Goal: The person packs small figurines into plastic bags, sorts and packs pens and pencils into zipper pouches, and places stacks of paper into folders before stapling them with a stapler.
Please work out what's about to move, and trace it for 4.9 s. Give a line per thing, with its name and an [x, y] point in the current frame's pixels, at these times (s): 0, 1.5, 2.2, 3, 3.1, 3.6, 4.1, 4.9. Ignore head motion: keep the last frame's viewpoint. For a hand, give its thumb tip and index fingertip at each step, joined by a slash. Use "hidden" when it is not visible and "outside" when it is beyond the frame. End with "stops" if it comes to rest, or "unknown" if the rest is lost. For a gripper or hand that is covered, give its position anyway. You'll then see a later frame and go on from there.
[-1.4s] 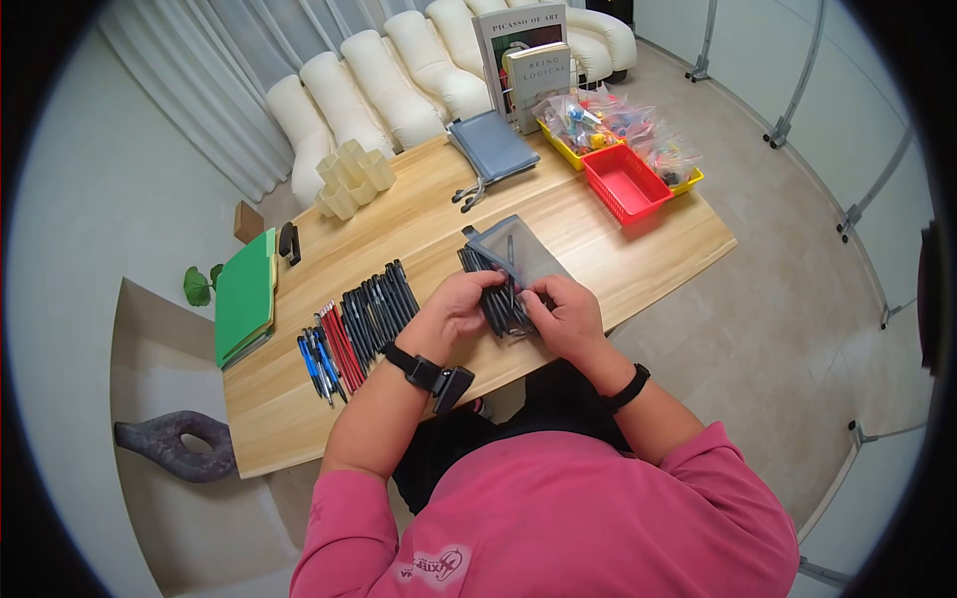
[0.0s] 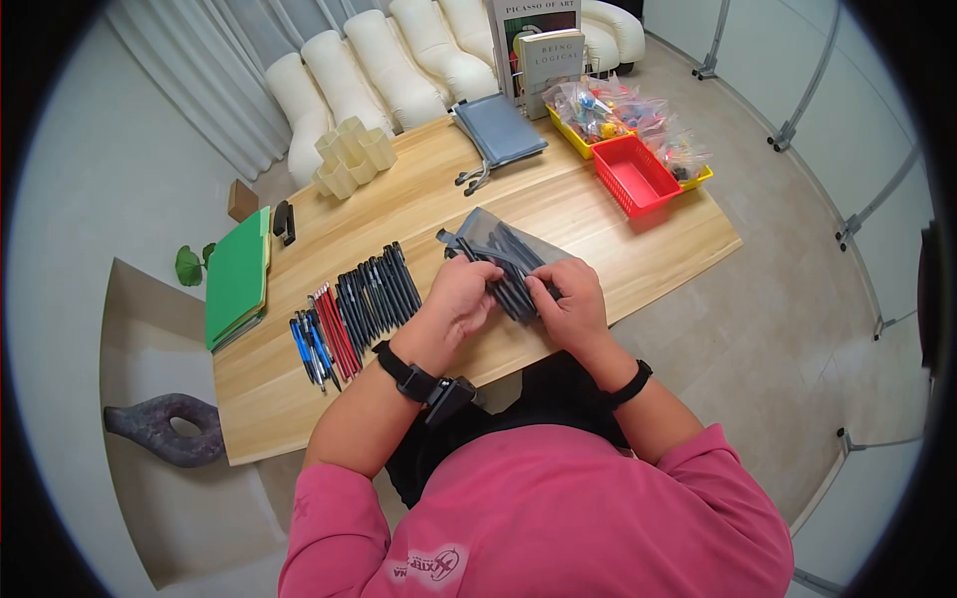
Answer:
gray mesh zipper pouch: [508, 262] [495, 255] [492, 255] [486, 262] [484, 263] [476, 256] [478, 252] [470, 254]
bunch of black pens: [499, 275] [489, 259] [494, 255] [489, 261] [486, 262] [478, 254] stops
left hand: [496, 265]/[495, 256] [469, 271]/[466, 228] [459, 271]/[451, 237] [484, 276]/[465, 256] [485, 263]/[467, 248] [473, 299]/[474, 258] [467, 288]/[478, 247] [467, 287]/[481, 250]
right hand: [532, 283]/[538, 282] [527, 282]/[536, 261] [528, 282]/[533, 259] [516, 297]/[522, 265] [517, 298]/[522, 267] [511, 309]/[518, 272] [510, 310]/[515, 268] [510, 310]/[511, 267]

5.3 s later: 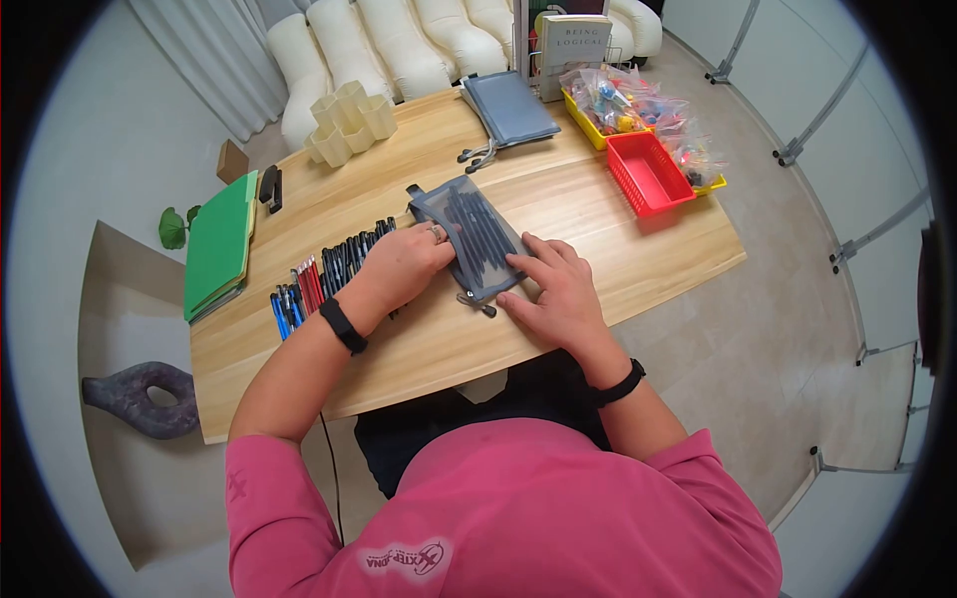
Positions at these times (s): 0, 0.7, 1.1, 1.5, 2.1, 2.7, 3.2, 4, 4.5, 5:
small bunch of black pens: [384, 229] [384, 229] [384, 229] [384, 229] [384, 229] [384, 229] [367, 271] [357, 283] [346, 286] [415, 265]
left hand: [439, 260]/[444, 254] [440, 261]/[464, 242] [466, 266]/[478, 218] [483, 280]/[487, 221] [459, 272]/[469, 218] [439, 272]/[480, 237] [388, 261]/[387, 233] [381, 249]/[366, 240] [380, 238]/[368, 226] [442, 230]/[427, 210]
right hand: [507, 300]/[515, 259] [514, 288]/[525, 247] [509, 290]/[515, 250] [511, 288]/[516, 244] [508, 291]/[518, 246] [494, 307]/[495, 255] [493, 308]/[497, 254] [500, 297]/[507, 265] [449, 277]/[473, 274] [470, 252]/[485, 258]

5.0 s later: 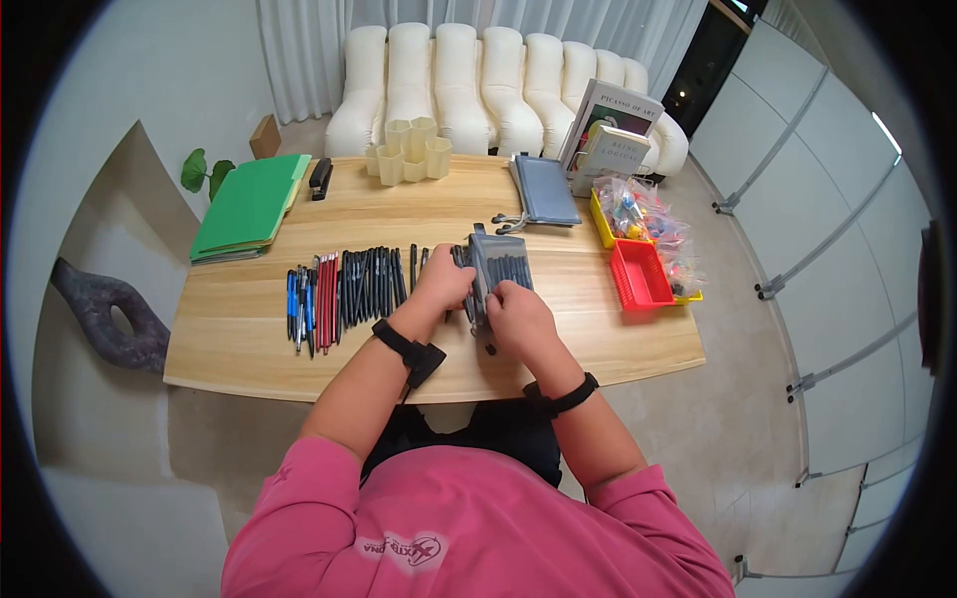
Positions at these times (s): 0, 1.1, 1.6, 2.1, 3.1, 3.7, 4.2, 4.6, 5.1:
gray mesh zipper pouch: [504, 272] [494, 272] [491, 274] [490, 275] [493, 279] [496, 287] [496, 283] [497, 285] [504, 311]
left hand: [468, 271]/[458, 252] [468, 273]/[444, 240] [464, 271]/[440, 240] [465, 277]/[448, 243] [409, 254]/[398, 224] [447, 283]/[445, 273] [474, 337]/[470, 328] [472, 327]/[469, 321] [441, 278]/[435, 278]
right hand: [492, 295]/[500, 304] [489, 296]/[496, 303] [484, 300]/[492, 307] [487, 297]/[495, 303] [475, 326]/[480, 289] [498, 345]/[495, 328] [487, 342]/[493, 329] [497, 341]/[500, 336] [535, 372]/[537, 366]

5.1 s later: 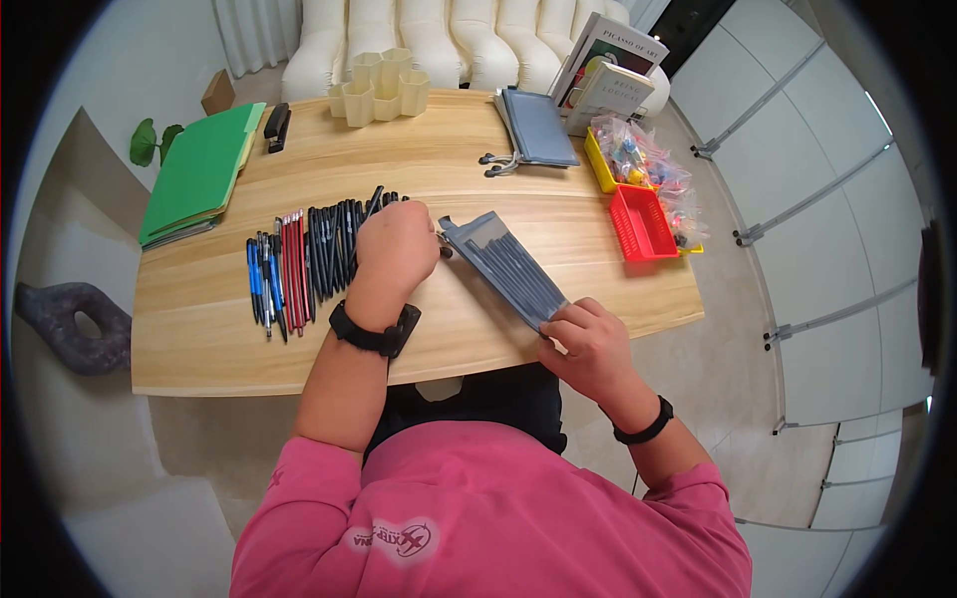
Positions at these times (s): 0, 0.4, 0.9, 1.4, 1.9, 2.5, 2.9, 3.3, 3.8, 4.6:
gray mesh zipper pouch: [507, 271] [517, 282] [516, 300] [544, 233] [524, 236] [490, 208] [446, 165] [444, 144] [448, 149] [454, 157]
gray mesh zipper pouch: [537, 127] [537, 127] [537, 127] [537, 127] [537, 127] [537, 127] [537, 127] [537, 127] [536, 123] [552, 106]
left hand: [429, 234]/[422, 233] [475, 241]/[465, 219] [501, 246]/[491, 234] [539, 220]/[528, 157] [511, 270]/[521, 255] [491, 213]/[485, 208] [440, 169]/[430, 162] [472, 198]/[467, 154] unknown
right hand: [547, 341]/[550, 335] [547, 312]/[565, 280] [527, 299]/[546, 273] [561, 259]/[562, 231] [536, 268]/[538, 242] [509, 213]/[506, 207] [462, 177]/[477, 174] [467, 171]/[488, 172] [522, 166]/[535, 157] [594, 142]/[599, 150]

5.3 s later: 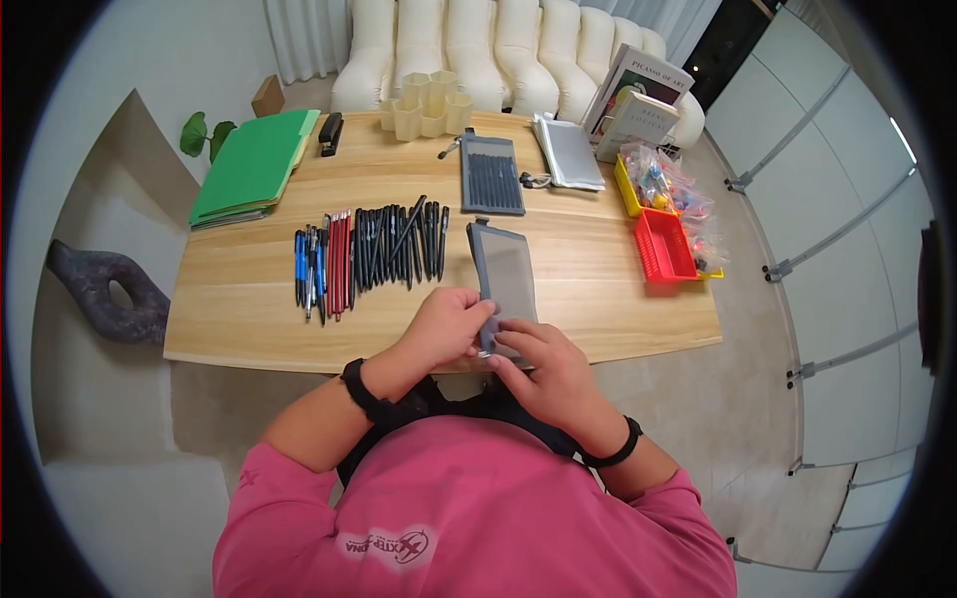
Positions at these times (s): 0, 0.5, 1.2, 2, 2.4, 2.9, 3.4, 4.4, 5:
gray mesh zipper pouch: [505, 283] [520, 293] [499, 301] [509, 309] [518, 311] [511, 304] stops
thick bunch of black pens: [399, 244] [399, 244] [399, 244] [412, 241] [431, 242] [417, 230] [451, 199] [485, 261] [476, 295]
left hand: [496, 303]/[496, 320] [500, 339]/[497, 342] [458, 308]/[445, 312] [444, 236]/[390, 240] [445, 236]/[422, 229] [419, 221]/[410, 218] [476, 195]/[472, 192] [500, 238]/[499, 242] [488, 288]/[502, 287]
right hand: [501, 353]/[507, 335] [500, 313]/[510, 322] [520, 276]/[524, 296] [511, 278]/[515, 300] [517, 282]/[518, 303] [511, 277]/[516, 298] [525, 273]/[527, 296] [523, 274]/[524, 294] [491, 287]/[499, 296]

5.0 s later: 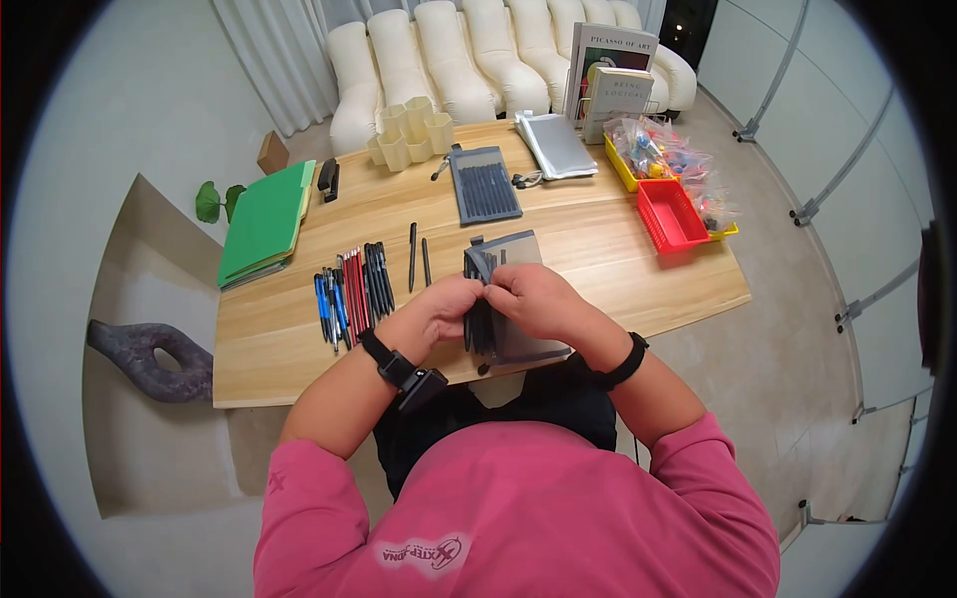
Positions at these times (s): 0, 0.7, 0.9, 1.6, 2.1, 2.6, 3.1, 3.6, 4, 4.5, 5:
gray mesh zipper pouch: [519, 302] [508, 310] [508, 309] [509, 307] [495, 293] [488, 288] [511, 298] [503, 289] [495, 291] [492, 292] [488, 285]
thick bunch of black pens: [478, 302] [477, 310] [477, 310] [476, 312] [474, 303] [467, 298] [497, 299] [510, 291] [500, 291] stops
left hand: [493, 293]/[507, 289] [488, 296]/[505, 297] [493, 298]/[508, 297] [490, 275]/[506, 280] [479, 270]/[488, 277] [464, 261]/[480, 268] [493, 279]/[500, 275] [499, 287]/[501, 263] [482, 298]/[485, 277] [463, 286]/[465, 269] [526, 335]/[512, 276]
right hand: [488, 292]/[501, 299] [484, 304]/[494, 315] [482, 302]/[492, 316] [491, 318]/[505, 319] [489, 328]/[492, 313] [487, 342]/[486, 327] [541, 289]/[544, 271] [552, 311]/[556, 282] [539, 329]/[542, 294] [535, 342]/[544, 310] [534, 340]/[542, 307]

